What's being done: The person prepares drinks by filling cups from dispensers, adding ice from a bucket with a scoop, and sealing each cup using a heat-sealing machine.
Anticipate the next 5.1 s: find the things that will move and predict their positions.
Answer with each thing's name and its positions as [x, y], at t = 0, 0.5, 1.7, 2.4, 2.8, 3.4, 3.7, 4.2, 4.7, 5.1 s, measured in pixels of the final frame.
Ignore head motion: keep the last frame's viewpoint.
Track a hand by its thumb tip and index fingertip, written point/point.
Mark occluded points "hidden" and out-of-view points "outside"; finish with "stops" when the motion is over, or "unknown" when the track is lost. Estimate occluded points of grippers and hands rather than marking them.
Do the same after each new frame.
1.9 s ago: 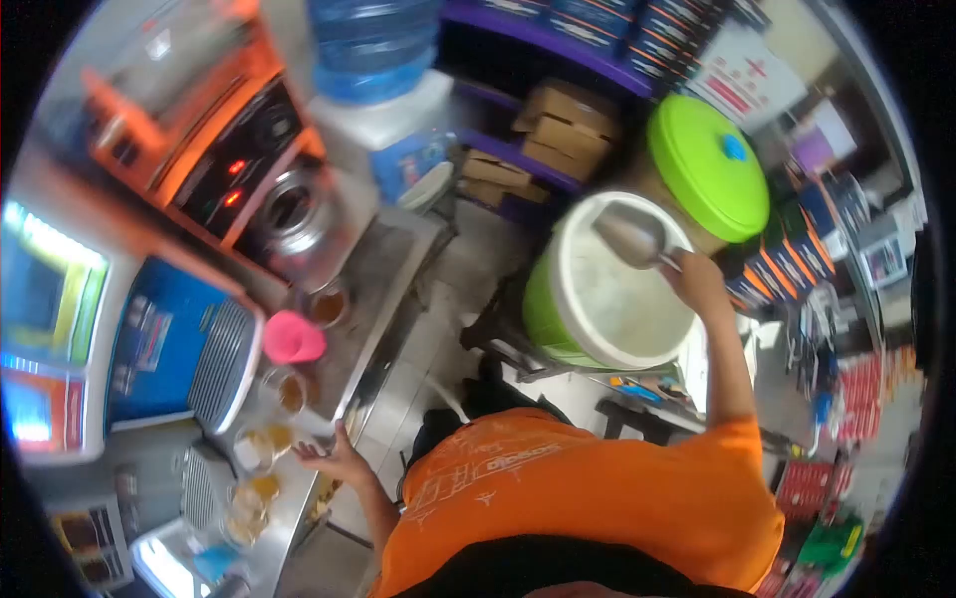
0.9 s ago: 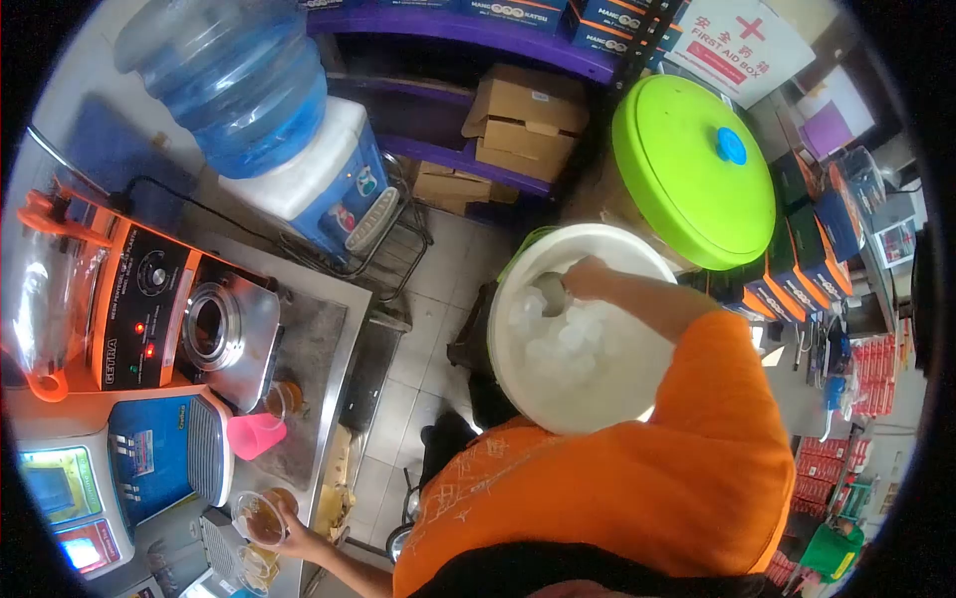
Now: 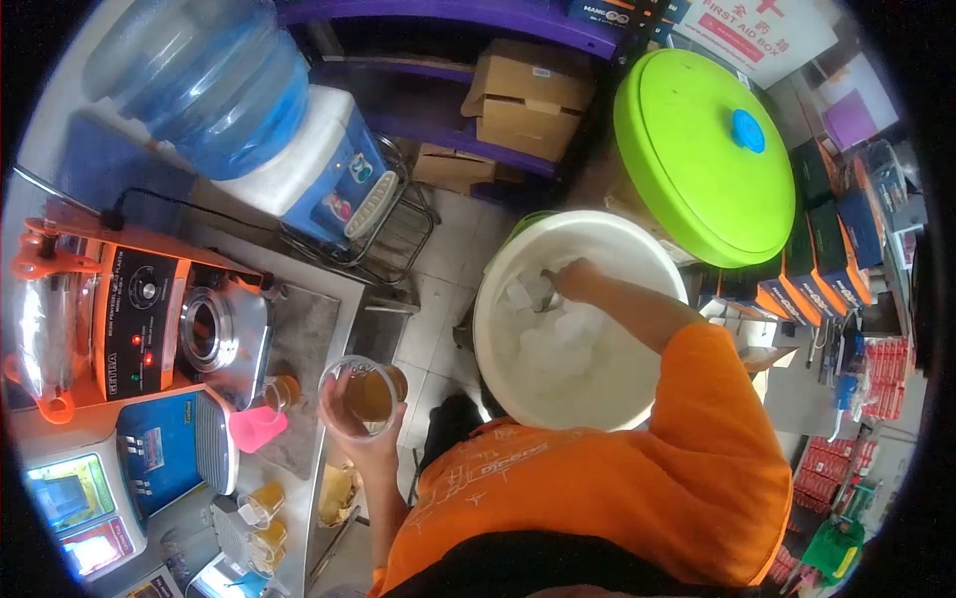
metal ice scoop: [539, 292] [544, 333] [643, 345] [624, 302] [579, 285] stops
clear plastic cup of tea: [364, 398] [419, 351] [556, 340] [531, 371] [568, 468] [660, 536] [715, 482] [749, 457] [780, 431] [743, 468]
left hand: [405, 407]/[323, 379] [455, 368]/[392, 328] [565, 363]/[535, 305] [553, 392]/[513, 340] [581, 475]/[563, 439] [657, 545]/[666, 507] [716, 481]/[714, 461] unknown
right hand: [564, 288]/[564, 281] [582, 344]/[586, 328] [707, 402]/[719, 381] [669, 373]/[681, 364] [617, 422]/[633, 402] [743, 484]/[751, 477] [796, 426]/[803, 425] unknown

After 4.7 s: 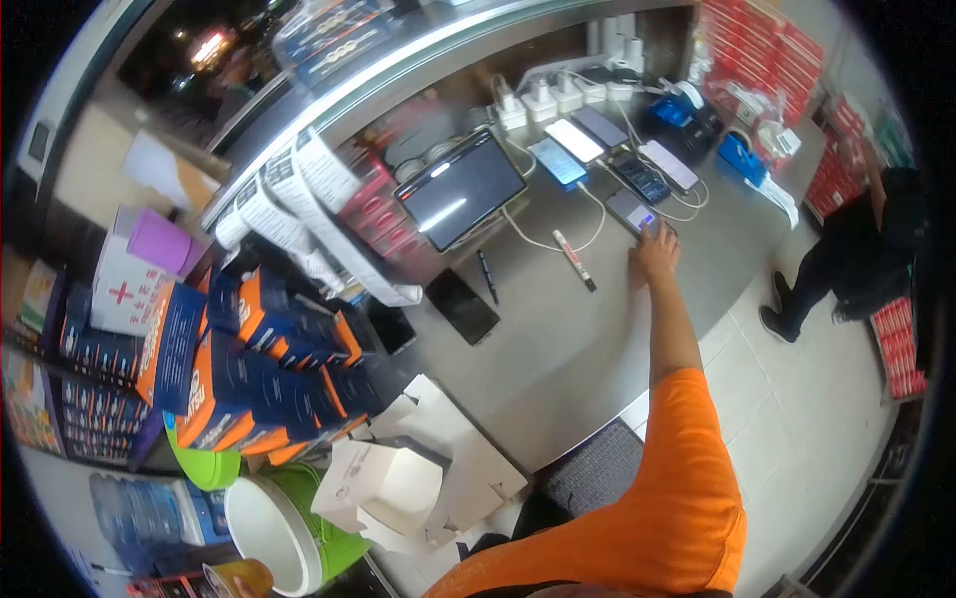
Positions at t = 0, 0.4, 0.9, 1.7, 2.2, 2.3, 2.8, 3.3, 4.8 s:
clear plastic cup of tea: [239, 580] outside outside outside outside outside outside outside outside
clear plastic cup of tea: outside outside outside outside outside outside outside outside [230, 538]
left hand: outside outside [243, 588]/[229, 586] outside outside outside outside outside [225, 537]/[210, 540]
right hand: [632, 254]/[645, 223] [635, 252]/[645, 221] [632, 249]/[645, 222] [665, 253]/[675, 244] [250, 583]/[234, 570] [207, 576]/[189, 562] outside outside [278, 509]/[279, 504]

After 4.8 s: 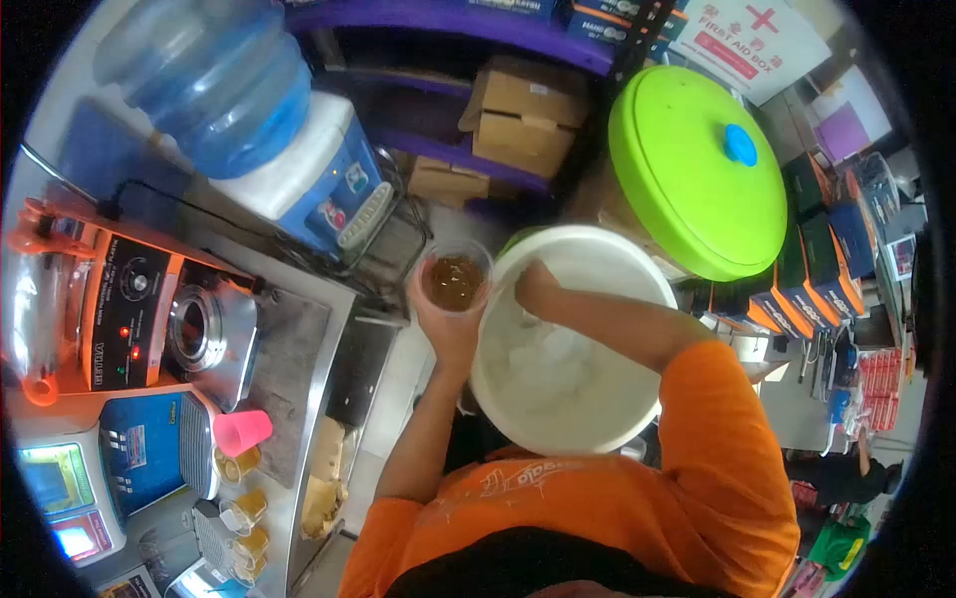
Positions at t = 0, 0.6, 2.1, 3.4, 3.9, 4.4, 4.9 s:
metal ice scoop: hidden [515, 315] [565, 369] [521, 306] [556, 333] [619, 437] [657, 377]
clear plastic cup of tea: [454, 278] [454, 280] [467, 340] [419, 358] [421, 345] [491, 353] [510, 346]
left hand: [487, 280]/[424, 252] [486, 281]/[423, 252] [483, 367]/[454, 319] [463, 377]/[392, 335] [458, 371]/[395, 327] [514, 384]/[478, 335] [545, 393]/[493, 334]
right hand: [535, 294]/[533, 288] [531, 313]/[536, 304] [643, 384]/[666, 366] [557, 313]/[568, 308] [611, 356]/[627, 344] [694, 435]/[725, 428] [694, 396]/[713, 391]

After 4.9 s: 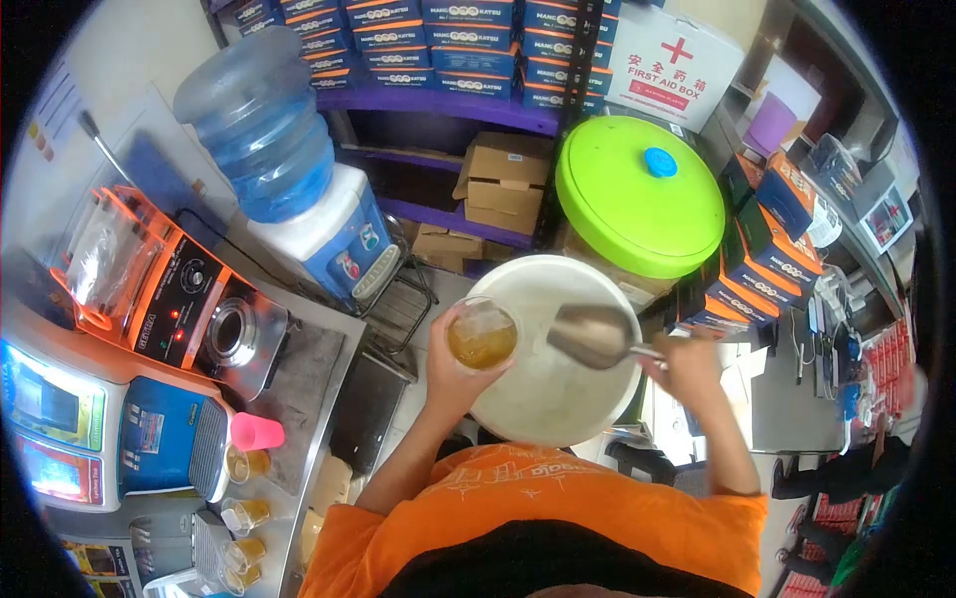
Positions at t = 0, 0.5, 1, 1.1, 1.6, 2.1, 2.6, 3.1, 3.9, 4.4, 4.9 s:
metal ice scoop: [593, 335] [524, 328] hidden hidden hidden hidden hidden hidden hidden hidden hidden
clear plastic cup of tea: [481, 335] [376, 389] [286, 434] [274, 436] [254, 464] [211, 425] [200, 311] [194, 323] [206, 329] [223, 336] [231, 323]
green bucket lid with blue knob: [641, 194] [639, 195] [552, 334] [531, 357] [540, 333] stops
sliding metal cup tray of the sealer: [243, 338] [243, 338] [243, 338] [243, 338] [243, 338] [243, 338] [244, 344] [245, 356] [244, 361] [245, 359] [246, 336]
left hand: [507, 362]/[460, 309] [418, 406]/[351, 369] [326, 444]/[264, 419] [317, 448]/[252, 421] [291, 483]/[230, 443] [257, 447]/[203, 408] [251, 390]/[267, 381] [261, 390]/[274, 388] [233, 387]/[234, 386] [256, 400]/[244, 385] [123, 258]/[107, 204]
right hand: [644, 362]/[661, 356] [646, 173]/[659, 140] [570, 325]/[577, 278] [542, 348]/[547, 308] [291, 484]/[251, 420] [238, 457]/[197, 385] [206, 340]/[199, 276] [203, 346]/[195, 297] [218, 352]/[203, 301] [234, 357]/[219, 309] [274, 357]/[273, 321]

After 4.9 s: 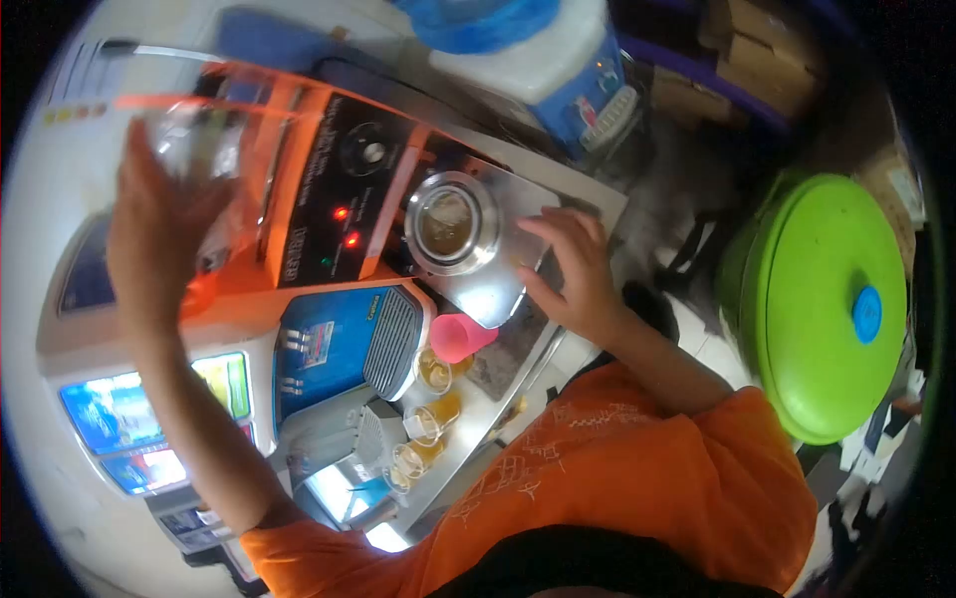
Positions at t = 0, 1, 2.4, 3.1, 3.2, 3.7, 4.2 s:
sliding metal cup tray of the sealer: [475, 242] [435, 207] [429, 212] hidden hidden hidden hidden
sealer lever with black grip: [122, 49] [122, 49] [122, 49] [121, 19] hidden [379, 2] outside
roll of clear sealing film: [194, 172] [192, 165] [183, 170] [172, 184] [174, 180] [186, 185] [178, 189]
left hand: [212, 177]/[150, 119] [227, 188]/[137, 144] [216, 187]/[136, 128] [184, 167]/[129, 155] [182, 169]/[132, 152] [210, 173]/[137, 152] [199, 155]/[129, 163]
right hand: [524, 274]/[527, 220] [446, 228]/[454, 240] [441, 213]/[450, 213] unknown

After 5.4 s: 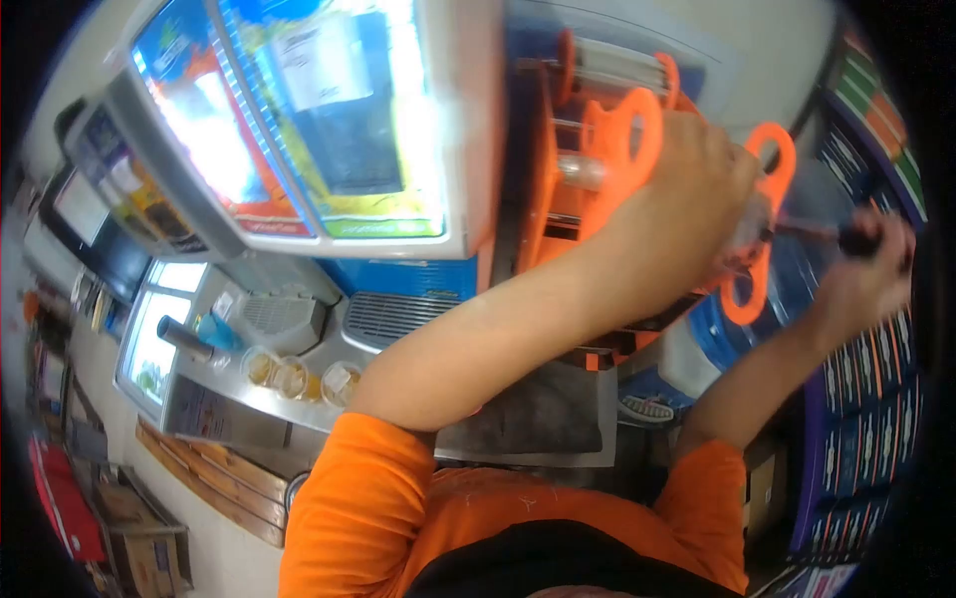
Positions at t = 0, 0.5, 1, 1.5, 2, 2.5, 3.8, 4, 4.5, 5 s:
sliding metal cup tray of the sealer: hidden hidden [583, 350] [591, 391] [592, 396] [592, 396] [592, 396] [592, 396] [592, 396] [572, 383]
sealer lever with black grip: [857, 239] [831, 163] [800, 104] [769, 61] stops
roll of clear sealing film: [687, 194] [672, 193] [672, 193] [672, 193] [672, 193] [672, 193] [672, 193] [672, 193] [678, 203] [660, 191]
left hand: [718, 244]/[734, 172] [722, 297]/[805, 243] [557, 385]/[557, 358] [537, 379]/[535, 357] [551, 367]/[550, 368] [570, 389]/[564, 366] [559, 358]/[551, 349] [539, 340]/[530, 320] [719, 309]/[779, 247] [727, 293]/[775, 223]
right hand: [890, 222]/[888, 221] [814, 185]/[798, 164] [595, 346]/[582, 342] [595, 424]/[575, 425] [606, 380]/[619, 370] [585, 388]/[594, 384] [596, 380]/[602, 374] [612, 374]/[621, 362] [653, 418]/[664, 405] [600, 433]/[577, 422]

